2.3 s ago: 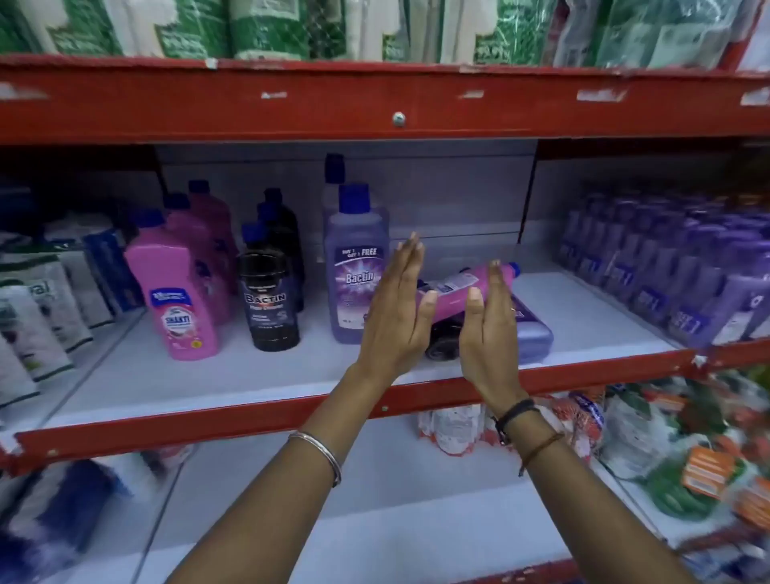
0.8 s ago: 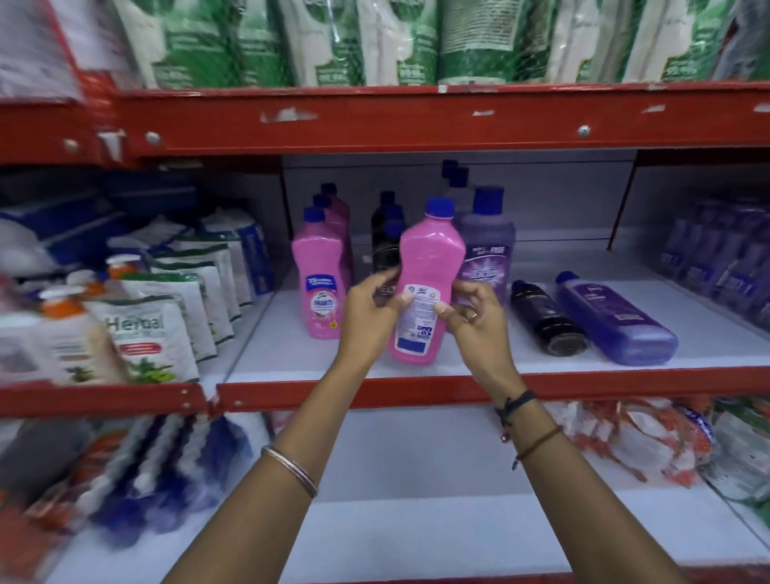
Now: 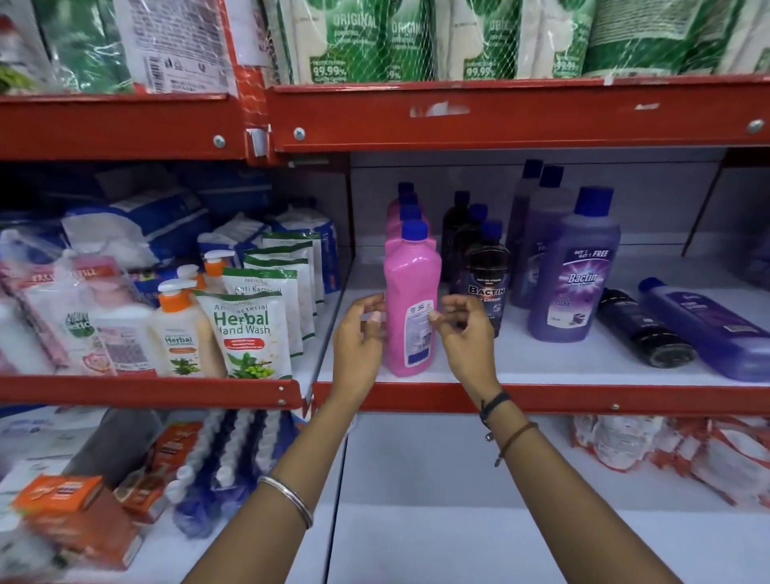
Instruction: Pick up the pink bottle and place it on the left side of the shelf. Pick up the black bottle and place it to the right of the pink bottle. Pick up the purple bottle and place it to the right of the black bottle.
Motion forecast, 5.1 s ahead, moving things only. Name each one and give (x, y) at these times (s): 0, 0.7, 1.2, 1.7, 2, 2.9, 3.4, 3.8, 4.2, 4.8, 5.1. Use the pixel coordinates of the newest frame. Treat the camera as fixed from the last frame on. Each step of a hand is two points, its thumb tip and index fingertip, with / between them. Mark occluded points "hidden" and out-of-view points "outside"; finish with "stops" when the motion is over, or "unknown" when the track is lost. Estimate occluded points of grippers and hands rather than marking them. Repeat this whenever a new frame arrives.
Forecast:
black Bactin cleaner bottle: (642, 329) (642, 329) (642, 329) (642, 329) (640, 326) (543, 301) (501, 312) (492, 315) (500, 311) stops
left hand: (380, 312)/(385, 297) (402, 320)/(386, 302) (473, 312)/(465, 291) (631, 335)/(623, 327) (642, 332)/(620, 327) (524, 331)/(513, 292) (482, 331)/(478, 312) (498, 345)/(476, 302) (490, 339)/(474, 304) (647, 323)/(634, 298) (704, 323)/(669, 315)
right hand: (432, 313)/(439, 302) (430, 320)/(428, 301) (509, 317)/(508, 296) (671, 321)/(657, 306) (658, 327)/(657, 331) (552, 322)/(557, 298) (515, 328)/(528, 312) (508, 339)/(503, 317) (520, 328)/(513, 306) (672, 308)/(666, 299) (752, 312)/(752, 312)

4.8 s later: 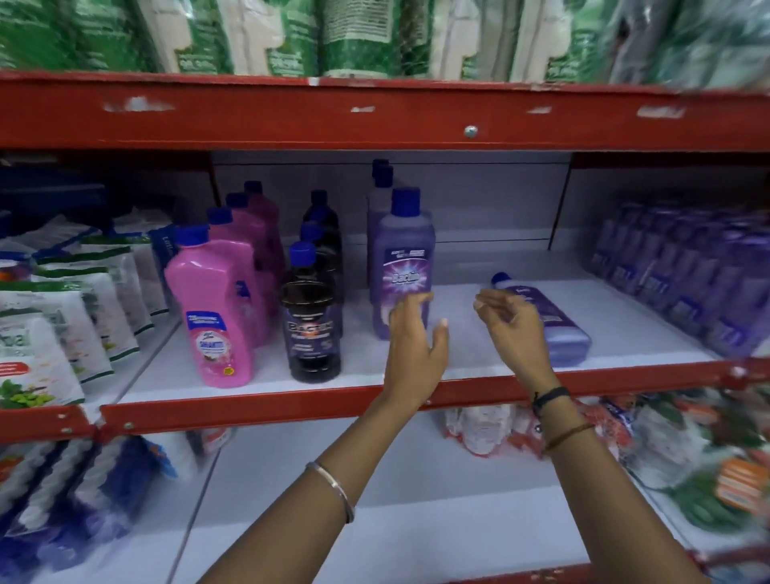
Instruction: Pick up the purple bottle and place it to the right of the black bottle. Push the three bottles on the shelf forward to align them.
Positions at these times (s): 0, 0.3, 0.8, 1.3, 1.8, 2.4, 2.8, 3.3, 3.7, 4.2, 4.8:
purple Bactin cleaner bottle: (545, 320) (536, 321) (533, 314) (500, 276) (407, 295) (422, 296) (415, 291) (416, 295) (420, 300) stops
left hand: (443, 321)/(434, 296) (520, 316)/(498, 308) (528, 320)/(507, 304) (491, 294)/(465, 263) (396, 320)/(371, 286) (425, 335)/(388, 297) (420, 322)/(384, 287) (389, 315)/(379, 283) (399, 336)/(393, 294) (272, 321)/(270, 284) (257, 350)/(266, 301)
right hand: (477, 304)/(477, 295) (559, 303)/(566, 302) (549, 316)/(554, 312) (503, 313)/(531, 278) (410, 328)/(437, 291) (437, 318)/(437, 308) (436, 304)/(435, 289) (478, 300)/(447, 294) (485, 320)/(452, 304) (345, 326)/(343, 300) (353, 329)/(338, 310)

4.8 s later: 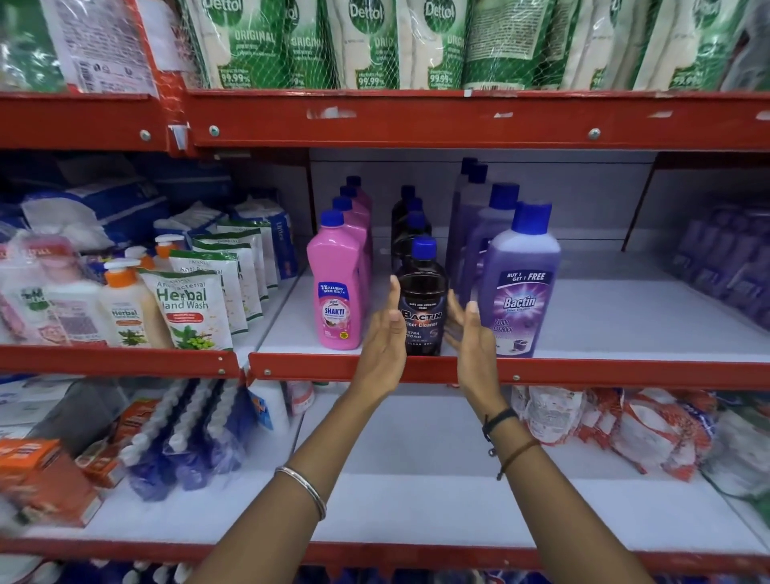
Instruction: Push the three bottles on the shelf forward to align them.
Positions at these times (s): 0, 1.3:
left hand: (400, 310)/(396, 274) (297, 305)/(293, 265)
right hand: (467, 302)/(445, 288) (362, 291)/(340, 290)

